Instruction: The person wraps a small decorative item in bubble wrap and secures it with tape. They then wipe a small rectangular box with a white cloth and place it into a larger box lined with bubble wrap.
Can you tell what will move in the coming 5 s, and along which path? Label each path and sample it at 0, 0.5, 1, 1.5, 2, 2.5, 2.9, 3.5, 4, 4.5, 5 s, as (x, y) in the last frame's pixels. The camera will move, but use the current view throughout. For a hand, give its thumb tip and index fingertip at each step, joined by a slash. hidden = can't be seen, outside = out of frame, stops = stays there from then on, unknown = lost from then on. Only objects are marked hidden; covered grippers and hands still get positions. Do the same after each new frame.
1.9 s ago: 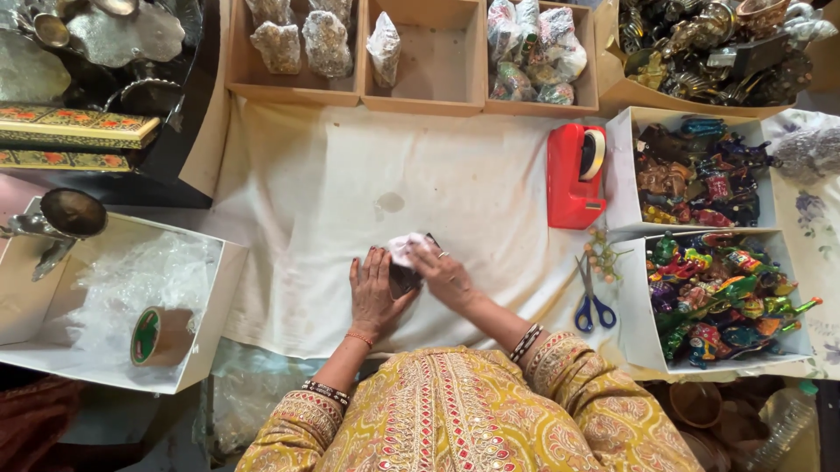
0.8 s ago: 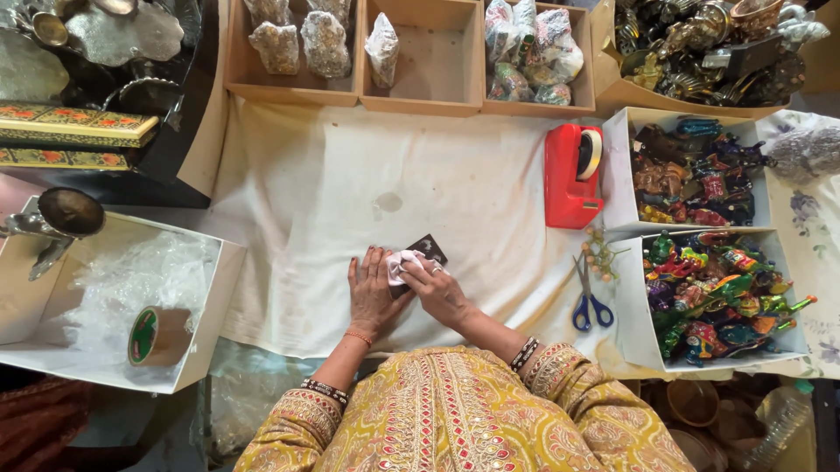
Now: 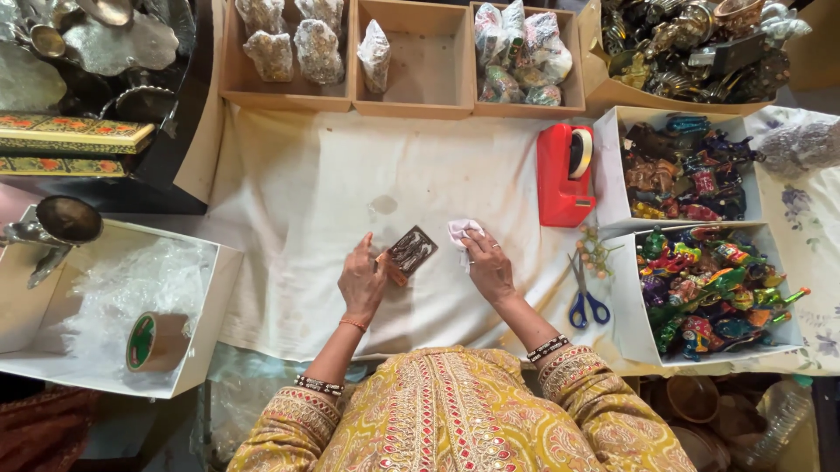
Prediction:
small white wiping cloth: (463, 233) (398, 244) (398, 254) (409, 257) (407, 242) (424, 233) (430, 230) (415, 239) (426, 241) (379, 255) (421, 270)
left hand: (389, 252)/(374, 241) (412, 291)/(377, 252) stops
right hand: (470, 251)/(463, 240) (422, 250)/(405, 239) (415, 269)/(401, 252) (428, 267)/(410, 262) (425, 255)/(397, 245) (440, 250)/(422, 236) (449, 247)/(429, 234) (435, 255)/(416, 239) (443, 252)/(426, 243) (394, 272)/(382, 263) (438, 285)/(421, 279)

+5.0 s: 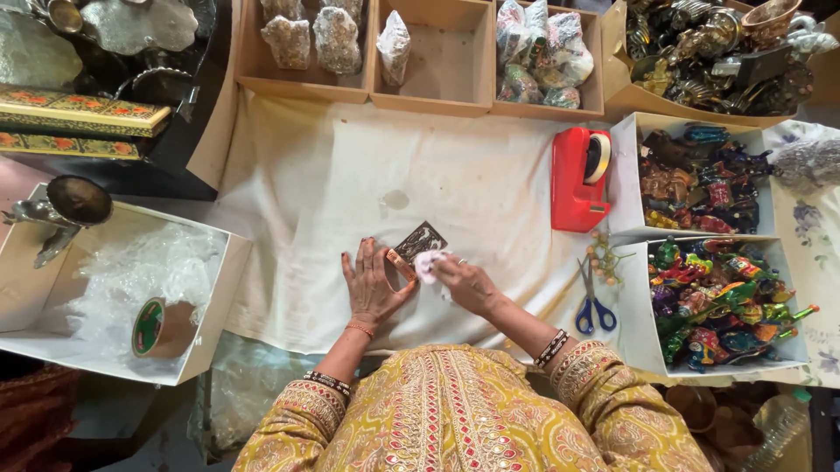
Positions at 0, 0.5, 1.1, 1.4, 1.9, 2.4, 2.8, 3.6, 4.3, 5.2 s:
small white wiping cloth: (429, 265) (422, 226) (437, 229) (435, 240) (420, 229) (439, 230) (429, 246) (407, 242) (431, 225) (438, 229)
right hand: (445, 280)/(429, 273) (440, 242)/(419, 231) (451, 250)/(433, 234) (459, 254)/(436, 245) (440, 243)/(417, 232) (452, 244)/(433, 237) (449, 258)/(432, 248) (432, 258)/(414, 238) (447, 242)/(427, 228) (453, 245)/(434, 235)

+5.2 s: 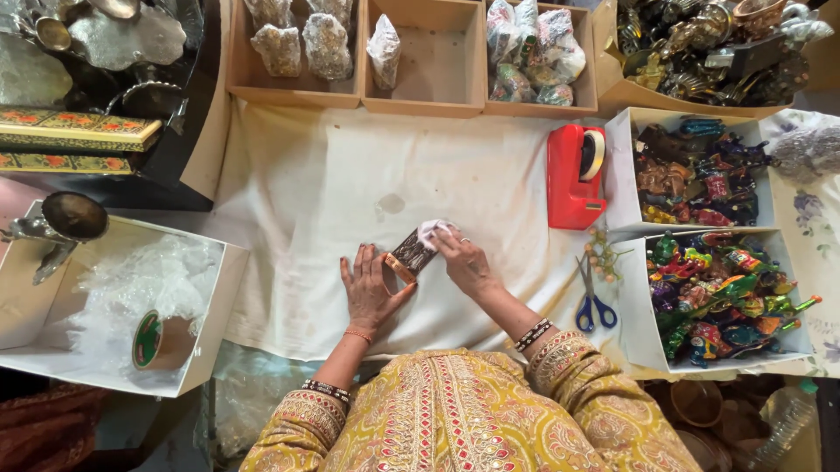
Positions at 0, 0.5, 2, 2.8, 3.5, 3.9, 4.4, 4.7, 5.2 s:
small dark embossed plaque with copper base: (409, 254) (414, 251) (390, 243) (421, 260) (418, 263) (414, 263) (421, 258) (428, 257) (433, 257)
small white wiping cloth: (434, 233) (438, 219) (464, 228) (407, 267) (442, 231) (422, 234) (438, 237) (462, 241) (457, 235)
left hand: (415, 287)/(383, 254) (416, 287)/(384, 253) (406, 272)/(366, 245) (420, 292)/(394, 254) (420, 293)/(393, 254) (420, 291)/(390, 254) (423, 293)/(392, 249) (418, 289)/(397, 252) (413, 273)/(409, 267)
right hand: (450, 249)/(430, 240) (448, 238)/(433, 221) (469, 251)/(461, 230) (425, 281)/(406, 271) (457, 251)/(437, 235) (444, 257)/(421, 238) (459, 254)/(439, 244) (474, 249)/(468, 237) (468, 235)/(465, 223)

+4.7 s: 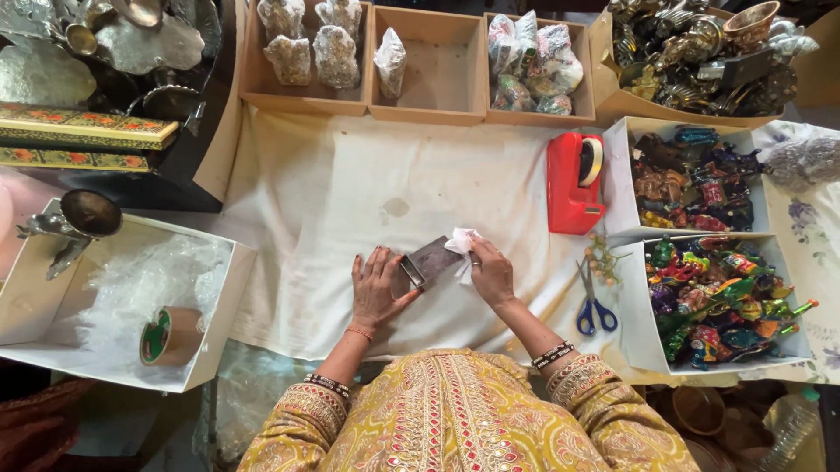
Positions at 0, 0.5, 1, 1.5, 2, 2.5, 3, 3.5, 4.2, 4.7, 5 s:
small white wiping cloth: (462, 245) (457, 240) (413, 257) (407, 257) (420, 270) (407, 255) (414, 264) (503, 246) (503, 243) (506, 244) (512, 250)
left hand: (418, 293)/(397, 255) (413, 276)/(410, 270) (415, 289)/(394, 255) (416, 291)/(388, 255) (417, 290)/(389, 254) (416, 291)/(390, 255) (416, 289)/(390, 253) (418, 291)/(391, 255) (423, 286)/(399, 264) (417, 282)/(400, 263) (411, 280)/(397, 264)
right hand: (473, 254)/(467, 242) (467, 240)/(465, 227) (431, 271)/(415, 255) (422, 274)/(406, 262) (434, 285)/(419, 277) (426, 270)/(407, 260) (432, 281)/(415, 268) (504, 264)/(498, 247) (505, 262)/(502, 244) (503, 267)/(501, 246) (510, 272)/(507, 253)

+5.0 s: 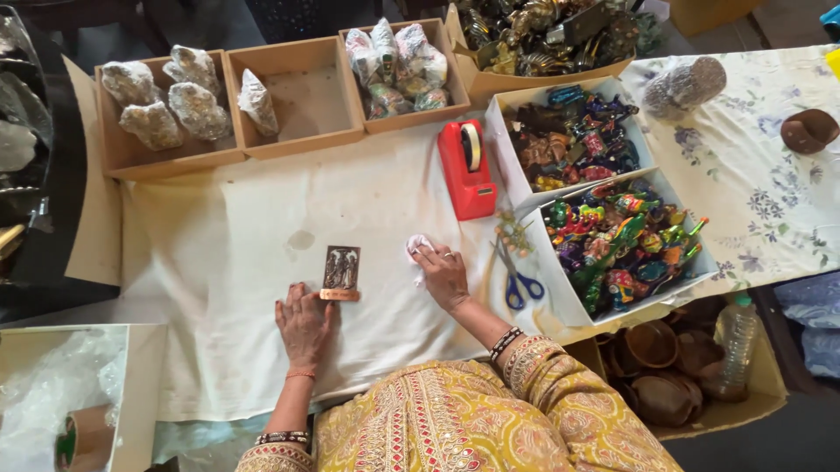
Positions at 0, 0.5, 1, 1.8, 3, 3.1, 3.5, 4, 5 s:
small white wiping cloth: (420, 248) (502, 191) (481, 169) (493, 159) (499, 168) (499, 172) (504, 173) (500, 172) (497, 177)
right hand: (425, 270)/(416, 252) (510, 185)/(511, 177) (453, 196)/(489, 157) (471, 174)/(501, 150) (498, 168)/(499, 164) (490, 191)/(508, 175) (501, 194)/(503, 182) (519, 159)/(499, 161) (516, 134)/(499, 142)

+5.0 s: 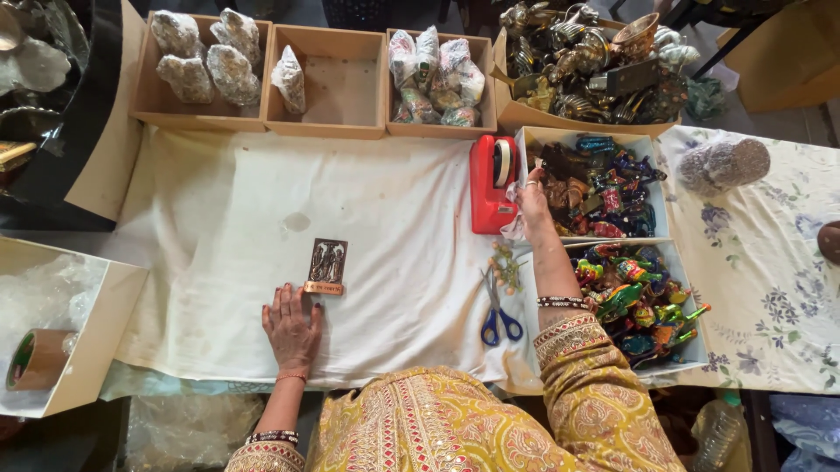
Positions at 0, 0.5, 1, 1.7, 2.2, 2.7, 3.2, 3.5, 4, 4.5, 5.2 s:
clear plastic wrap piece: hidden hidden hidden hidden hidden (225, 394) (222, 412) (233, 405) (210, 427) (253, 368) (260, 364)
left hand: (317, 305)/(300, 287) (318, 305)/(297, 285) (320, 320)/(291, 299) (323, 350)/(309, 331) (231, 416)/(212, 420) (224, 404)/(219, 410) (223, 411)/(208, 399) (220, 420)/(200, 401) (208, 415)/(209, 405) (197, 430)/(176, 417) (243, 388)/(236, 362)
right hand: (539, 168)/(522, 173) (484, 217)/(490, 209) (395, 307)/(393, 277) (391, 292)/(386, 264) (404, 284)/(402, 259) (408, 296)/(408, 272) (259, 416)/(254, 381) (250, 397)/(249, 390) (238, 408)/(236, 410) (313, 344)/(300, 344) (322, 339)/(304, 331)

